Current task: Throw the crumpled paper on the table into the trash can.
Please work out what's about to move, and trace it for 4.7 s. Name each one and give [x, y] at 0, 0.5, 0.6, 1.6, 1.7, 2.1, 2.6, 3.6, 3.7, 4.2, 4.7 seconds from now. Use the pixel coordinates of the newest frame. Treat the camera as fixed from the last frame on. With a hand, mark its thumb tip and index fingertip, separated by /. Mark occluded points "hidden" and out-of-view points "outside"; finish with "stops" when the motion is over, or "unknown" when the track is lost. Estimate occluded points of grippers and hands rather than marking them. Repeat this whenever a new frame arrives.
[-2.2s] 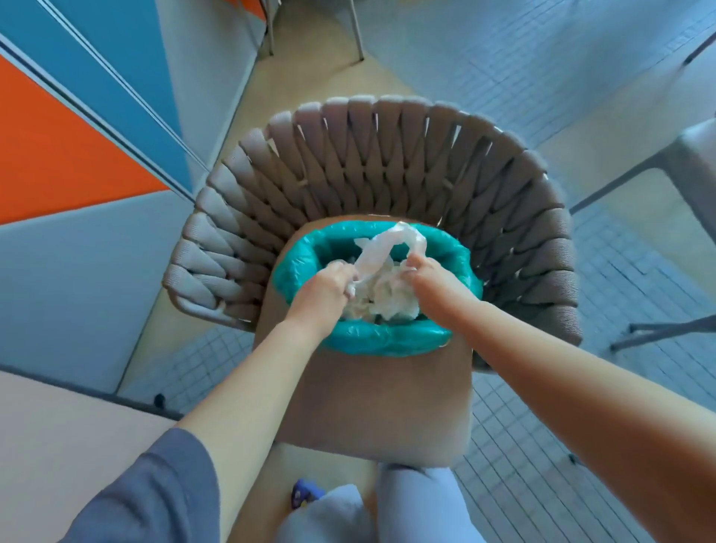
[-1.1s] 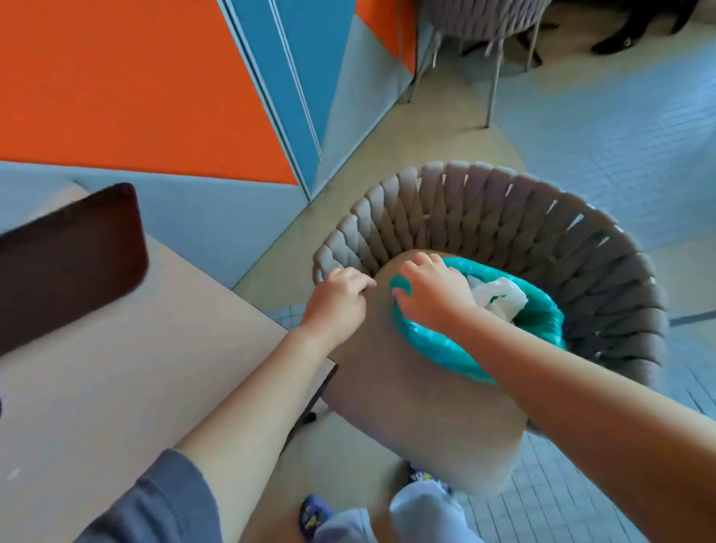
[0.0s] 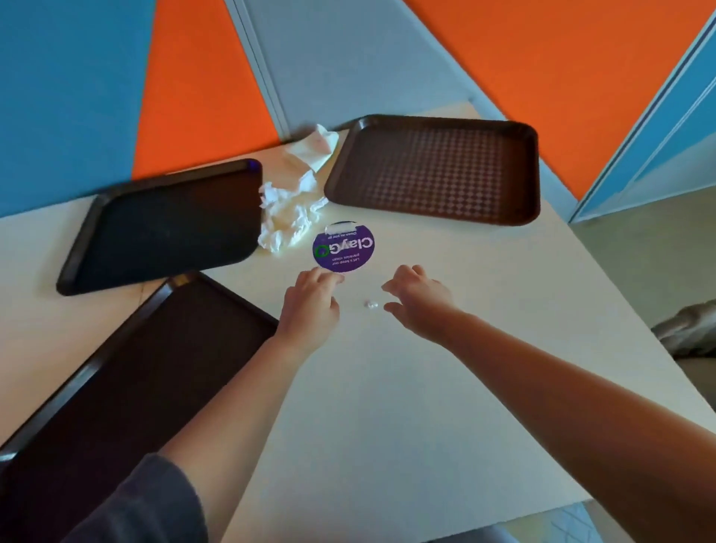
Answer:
large crumpled white tissue: [293, 218] [293, 218] [293, 218] [335, 239] [339, 241] [377, 277] [519, 336] outside outside outside outside
left hand: [326, 297]/[340, 275] [318, 298]/[324, 276] [313, 285]/[317, 264] [336, 248]/[334, 232] [337, 257]/[342, 240] [383, 311]/[403, 298] [518, 374]/[548, 376] outside outside outside outside
right hand: [386, 302]/[384, 281] [375, 297]/[371, 300] [384, 288]/[371, 294] [375, 239]/[365, 234] [385, 234]/[371, 237] [421, 277]/[409, 279] [574, 353]/[555, 352] outside outside outside outside

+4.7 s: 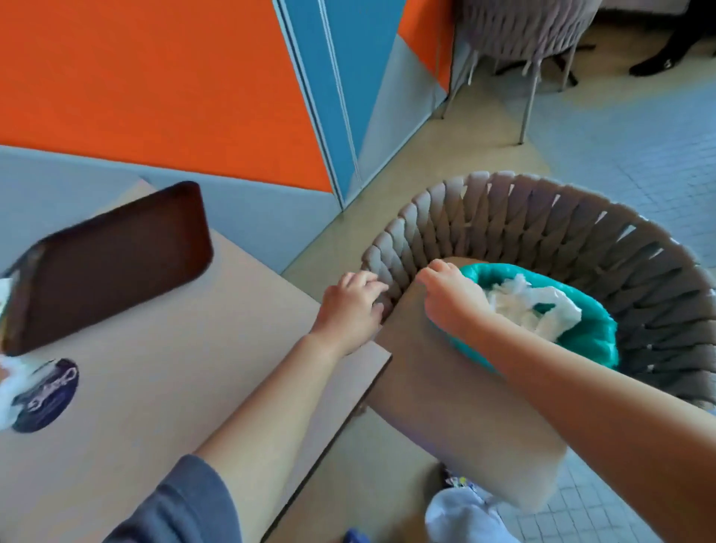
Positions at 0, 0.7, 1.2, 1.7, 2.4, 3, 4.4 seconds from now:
small crumpled white tissue: outside outside outside outside outside [214, 378] [497, 324]
twisted crumpled white tissue: [13, 386] [13, 386] [13, 386] [42, 390] [70, 373] [282, 296] [519, 319]
left hand: [377, 301]/[385, 282] [8, 460]/outside outside outside outside [186, 365]/[179, 376] [487, 318]/[502, 320]
right hand: [429, 290]/[422, 284] [37, 431]/[35, 388] outside [30, 406]/[18, 398] [47, 404]/[23, 407] [286, 334]/[279, 327] [531, 322]/[527, 315]

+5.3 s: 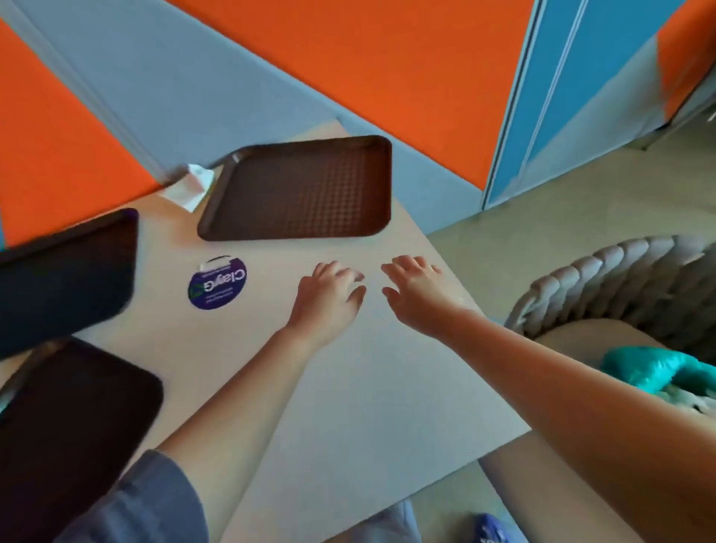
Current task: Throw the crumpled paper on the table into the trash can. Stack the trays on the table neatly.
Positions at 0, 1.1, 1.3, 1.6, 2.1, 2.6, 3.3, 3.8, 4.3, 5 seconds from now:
white paper wrapper: [189, 187] [189, 187] [176, 185] [158, 205] [205, 256] [386, 289] outside [700, 441] outside hidden
left hand: [362, 284]/[362, 274] [178, 196]/[179, 194] [163, 196]/[165, 189] [118, 218]/[129, 207] [168, 250]/[173, 249] [352, 265]/[361, 268] [633, 363]/[633, 331] [651, 390]/[653, 361] [640, 378]/[642, 345] [331, 279]/[328, 254]
right hand: [385, 286]/[384, 264] [210, 219]/[209, 208] [212, 214]/[211, 204] [185, 213]/[186, 197] [209, 249]/[213, 199] [381, 271]/[391, 233] outside [697, 439]/[682, 403] [689, 379]/[677, 358] [406, 257]/[409, 239]

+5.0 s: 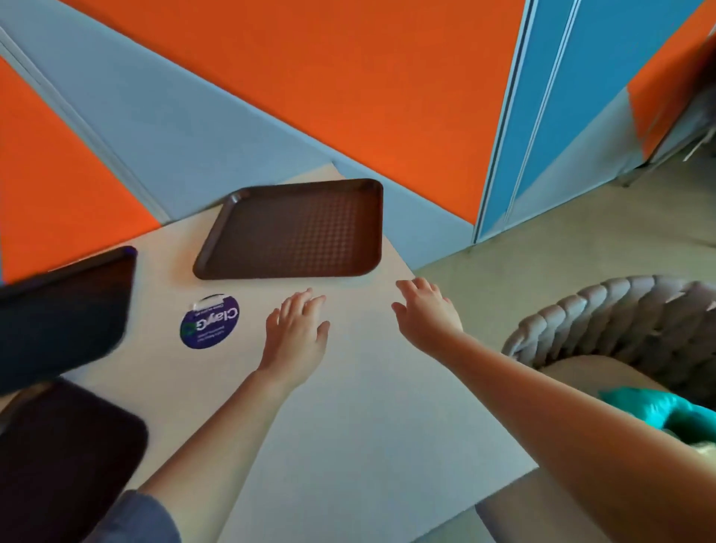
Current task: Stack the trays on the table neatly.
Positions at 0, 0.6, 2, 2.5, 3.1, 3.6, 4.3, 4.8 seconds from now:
brown checkered tray: [293, 230] [293, 230] [284, 333] [309, 409] [325, 408] stops
dark brown checkered tray: [62, 459] [62, 459] [62, 459] [62, 459] [62, 459] [62, 459] [80, 528] [89, 513]
left hand: [324, 320]/[322, 295] [249, 252]/[245, 238] [172, 406]/[148, 395] [183, 516]/[158, 505] [180, 479]/[156, 460] outside outside outside
right hand: [396, 299]/[400, 281] [358, 245]/[370, 242] [400, 322]/[406, 301] [443, 386]/[446, 361] [344, 404]/[330, 354] [154, 430]/[136, 389] [114, 445]/[125, 403] [142, 423]/[150, 392]

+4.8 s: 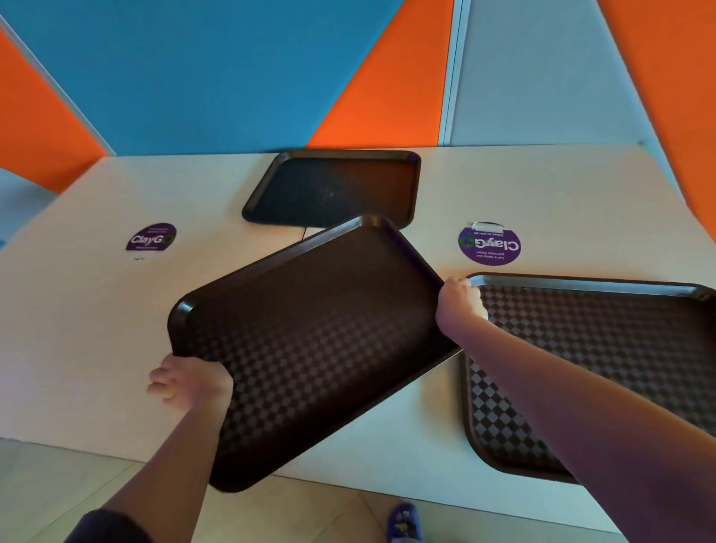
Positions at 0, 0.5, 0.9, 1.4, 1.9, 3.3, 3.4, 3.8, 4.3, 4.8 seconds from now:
dark brown checkered tray: [319, 347] [440, 333] [557, 364] [562, 364] [551, 375] [570, 401] stops
left hand: [200, 373]/[169, 371] [328, 343]/[302, 332] [451, 353]/[433, 328] [472, 341]/[463, 310] [465, 354]/[451, 321] [371, 227]/[357, 204] [351, 216]/[339, 196] [300, 185]/[293, 168] [274, 195]/[261, 185] [261, 204]/[250, 202]
right hand: [453, 303]/[458, 281] [644, 333]/[653, 307] outside outside outside [477, 239]/[481, 217] [455, 227]/[459, 211] [412, 200]/[419, 195] [408, 203]/[420, 196] [427, 201]/[439, 193]

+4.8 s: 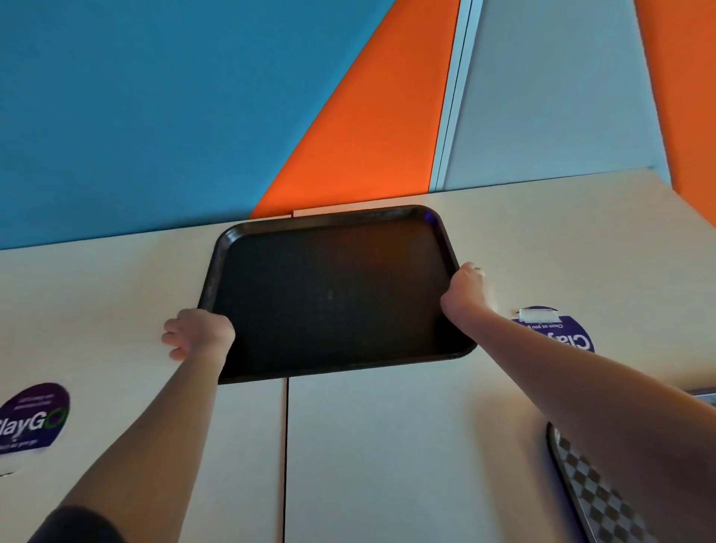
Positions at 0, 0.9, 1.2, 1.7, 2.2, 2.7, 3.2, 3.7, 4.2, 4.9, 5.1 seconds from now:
dark brown checkered tray: [626, 487] [626, 487] [626, 487] [626, 487] [626, 487] [626, 487] outside outside outside outside outside
black tray: [333, 293] [607, 417] outside outside outside outside outside outside outside outside outside
left hand: [208, 328]/[187, 325] [403, 490]/[365, 473] outside outside outside outside outside outside outside outside outside
right hand: [456, 291]/[467, 274] outside outside outside outside outside outside outside [709, 539]/[696, 499] [192, 521]/[241, 482] [100, 445]/[153, 420]

